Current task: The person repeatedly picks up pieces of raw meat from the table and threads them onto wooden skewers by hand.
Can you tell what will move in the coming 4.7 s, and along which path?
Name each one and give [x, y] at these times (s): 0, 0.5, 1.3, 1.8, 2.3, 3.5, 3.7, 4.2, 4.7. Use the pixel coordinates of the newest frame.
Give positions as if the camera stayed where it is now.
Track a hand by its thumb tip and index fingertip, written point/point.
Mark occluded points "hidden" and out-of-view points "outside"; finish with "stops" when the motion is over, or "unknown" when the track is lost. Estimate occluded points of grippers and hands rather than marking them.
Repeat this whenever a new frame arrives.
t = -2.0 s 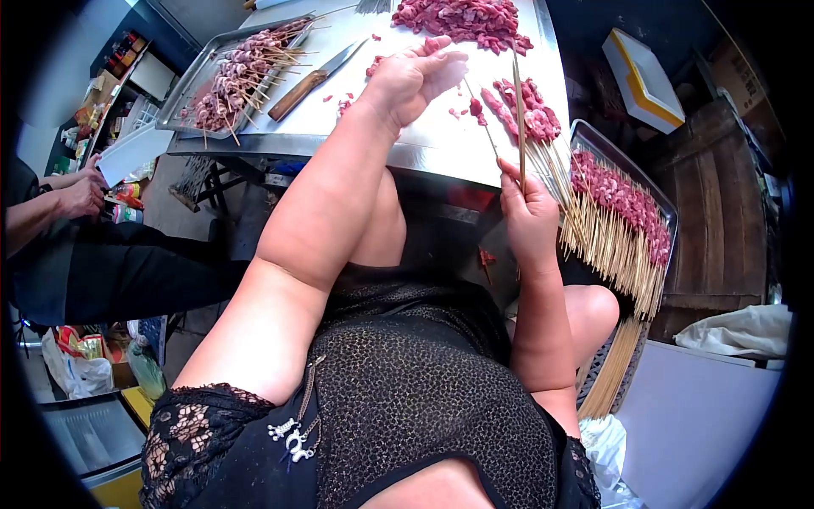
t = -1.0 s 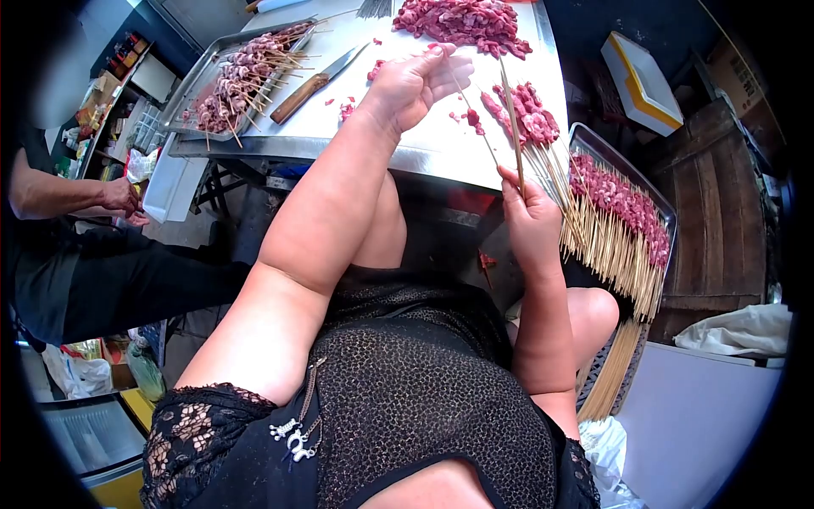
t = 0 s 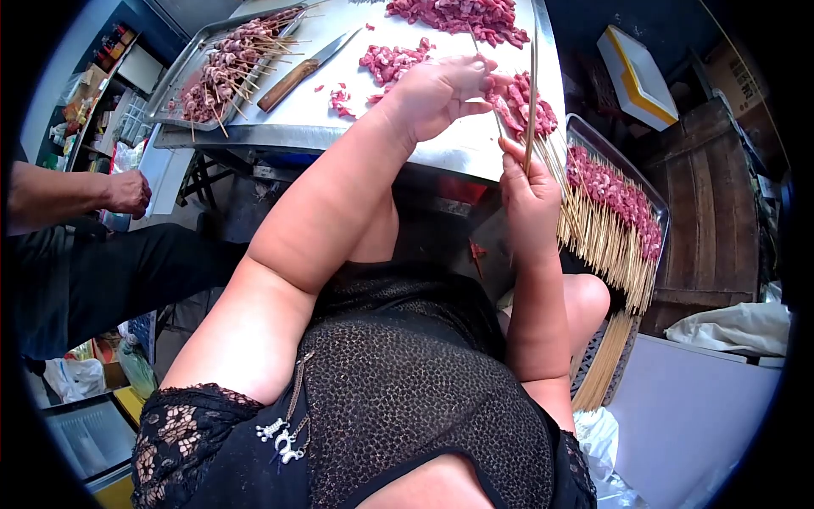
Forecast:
wooden skewer with meat: [491, 94] [486, 112] [480, 104] [486, 96] [474, 117] [512, 96] [494, 98] [486, 110] [474, 109]
bunch of bare wooden skewers: [532, 108] [520, 103] [523, 116] [525, 115] [511, 118] [563, 116] [535, 113] [537, 121] [524, 124]
left hand: [475, 64]/[492, 68] [482, 82]/[491, 77] [380, 47]/[385, 36] [488, 90]/[496, 103] [448, 53]/[459, 55] [488, 91]/[494, 87] [509, 110]/[512, 119] [418, 42]/[437, 44] [418, 40]/[436, 42]
right hand: [505, 160]/[499, 145] [498, 163]/[492, 145] [505, 174]/[507, 154] [509, 173]/[511, 151] [497, 183]/[492, 163] [527, 176]/[523, 155] [517, 171]/[514, 148] [523, 185]/[518, 169] [520, 187]/[514, 172]

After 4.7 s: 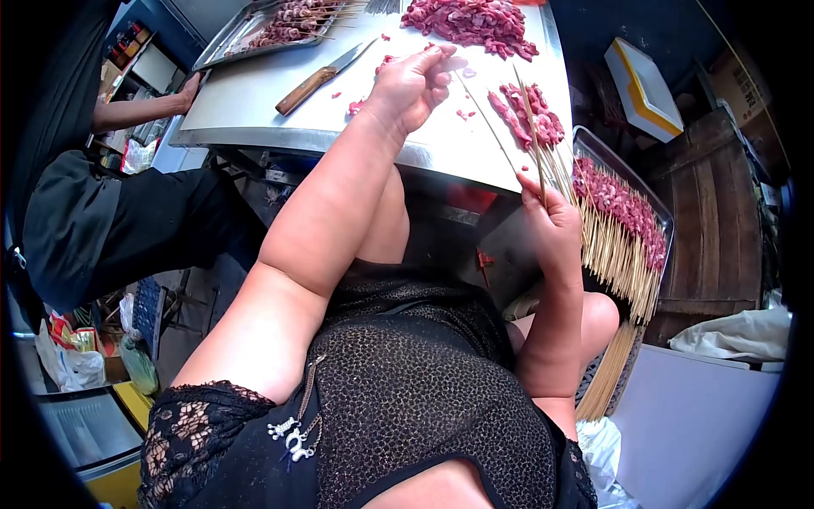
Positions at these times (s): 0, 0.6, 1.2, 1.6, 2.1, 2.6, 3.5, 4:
wooden skewer with meat: [485, 118] [484, 121] [482, 120] [492, 97] [478, 124] [481, 128] [469, 119] [473, 113]
bunch of bare wooden skewers: [532, 134] [529, 132] [531, 130] [545, 119] [533, 135] [530, 139] [522, 132] [525, 130]
left hand: [433, 51]/[450, 54] [438, 56]/[459, 57] [451, 59]/[469, 63] [479, 83]/[494, 97] [429, 51]/[429, 39] [437, 56]/[444, 48] [419, 40]/[441, 44] [453, 57]/[469, 59]
right hand: [527, 194]/[522, 179] [526, 192]/[522, 177] [517, 190]/[511, 175] [517, 172]/[509, 156] [516, 199]/[509, 183] [518, 201]/[512, 188] [501, 194]/[496, 178] [496, 188]/[489, 172]

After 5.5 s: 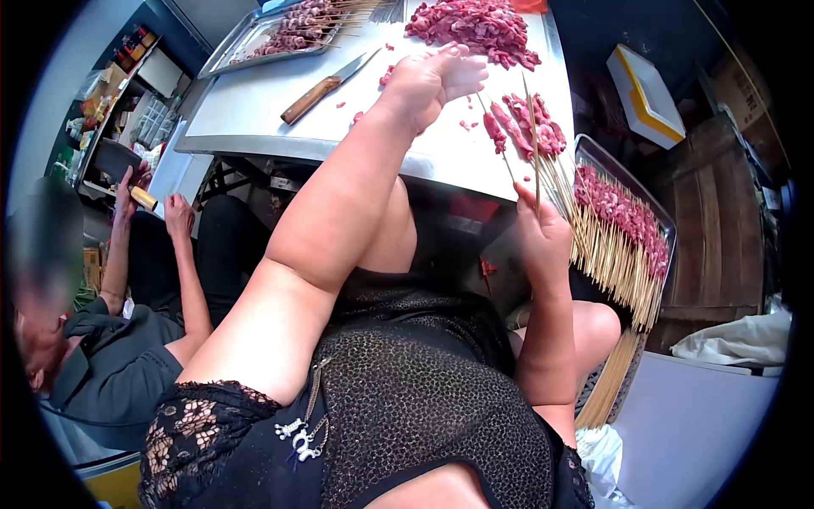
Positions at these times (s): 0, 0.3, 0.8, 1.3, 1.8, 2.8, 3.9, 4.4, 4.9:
wooden skewer with meat: [496, 134] [500, 137] [501, 128] [511, 128] [504, 125] [518, 128] [492, 132] [495, 126] [499, 119]
bunch of bare wooden skewers: [534, 143] [537, 145] [541, 136] [568, 136] [554, 146] [565, 151] [534, 141] [545, 139] [550, 138]
left hand: [456, 51]/[466, 52] [458, 57]/[470, 60] [478, 66]/[492, 70] [384, 65]/[382, 62] [414, 56]/[421, 49] [463, 62]/[465, 58] [455, 52]/[471, 60] [468, 65]/[483, 70] [482, 62]/[478, 62]

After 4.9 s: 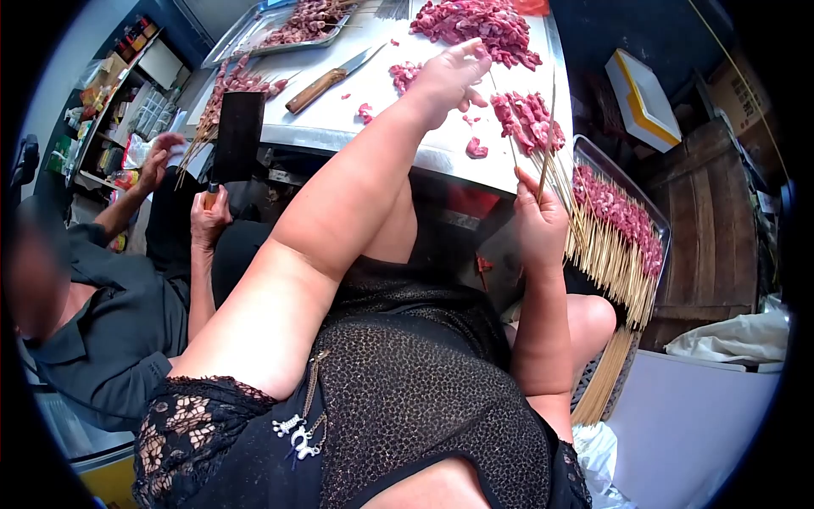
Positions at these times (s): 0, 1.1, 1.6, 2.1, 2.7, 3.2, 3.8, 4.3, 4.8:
wooden skewer with meat: [502, 115] [493, 126] [492, 125] [493, 122] [499, 117] [487, 126] [527, 129] hidden hidden
bunch of bare wooden skewers: [551, 134] [536, 136] [541, 142] [537, 135] [549, 137] [510, 139] [542, 141] [533, 129] [547, 135]
wooden skewer with meat: hidden hidden hidden hidden hidden hidden hidden [510, 143] [501, 129]
piece of raw meat: [476, 149] [476, 149] [476, 149] [476, 149] [476, 149] [476, 149] [476, 154] [476, 70] [481, 67]
left hand: [488, 59]/[484, 59] [463, 53]/[474, 60] [473, 57]/[488, 63] [462, 52]/[479, 55] [485, 71]/[503, 75] [482, 59]/[497, 75] [462, 151]/[470, 149] [467, 70]/[485, 76] [482, 66]/[498, 71]
right hand: [521, 187]/[517, 172] [517, 195]/[514, 180] [511, 193]/[500, 179] [514, 190]/[509, 176] [515, 185]/[504, 168] [500, 190]/[498, 172] [563, 197]/[566, 177] [522, 190]/[506, 198] [516, 184]/[511, 170]

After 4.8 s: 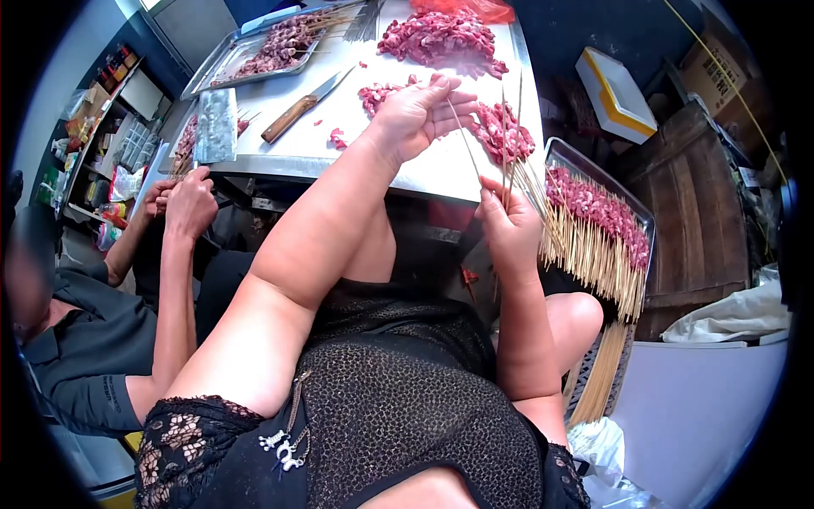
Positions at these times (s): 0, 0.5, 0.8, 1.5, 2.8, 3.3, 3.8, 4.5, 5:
bunch of bare wooden skewers: [511, 143] [504, 140] [499, 141] [522, 136] [533, 133] [519, 150] [499, 150] [487, 153] [495, 156]
wooden skewer with meat: [466, 141] [467, 138] [468, 137] [479, 142] [488, 142] [471, 134] [458, 139] [453, 151] [455, 151]
piece of raw meat: [441, 83] [448, 85] [448, 87] [469, 100] [486, 134] [468, 127] [454, 131] [448, 144] [452, 145]
left hand: [443, 82]/[459, 85] [450, 83]/[465, 87] [449, 86]/[466, 88] [469, 102]/[486, 107] [482, 135]/[502, 140] [341, 139]/[345, 127] [397, 79]/[400, 78] [409, 78]/[425, 83] [415, 79]/[425, 77]
right hand: [485, 194]/[479, 181] [482, 191]/[477, 178] [484, 185]/[484, 170] [487, 180]/[480, 168] [493, 179]/[487, 165] [494, 199]/[484, 188] [481, 199]/[473, 191] [479, 203]/[474, 197] [484, 207]/[479, 200]

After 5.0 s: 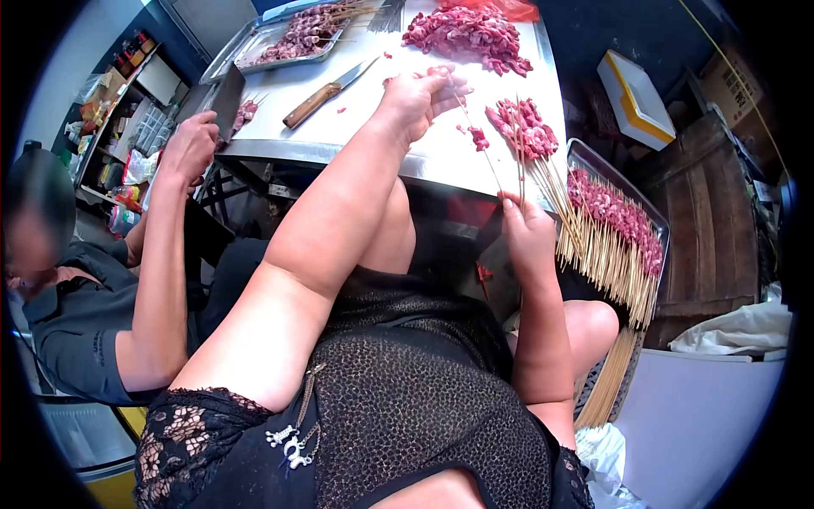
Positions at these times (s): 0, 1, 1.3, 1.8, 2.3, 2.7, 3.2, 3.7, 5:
bunch of bare wooden skewers: [520, 153] [542, 148] [554, 141] [543, 144] [522, 150] [521, 146] [524, 151] hidden [531, 144]
wooden skewer with meat: [481, 145] [501, 129] [510, 125] [503, 129] [483, 140] [484, 138] [489, 136] hidden [493, 132]
piece of raw meat: [478, 139] [499, 121] [509, 121] [502, 122] [480, 135] [483, 135] [485, 129] hidden [491, 126]
left hand: [443, 71]/[453, 70] [482, 89]/[488, 97] [413, 89]/[408, 85] [414, 51]/[418, 47] [445, 55]/[458, 56] [445, 64]/[458, 65] [453, 67]/[467, 69] [486, 79]/[498, 84] [451, 55]/[463, 50]
right hand: [508, 203]/[502, 196] [519, 190]/[509, 180] [528, 187]/[518, 177] [520, 192]/[509, 183] [505, 198]/[497, 190] [514, 198]/[508, 189] [521, 198]/[515, 187] [522, 190]/[511, 180] [512, 193]/[503, 186]

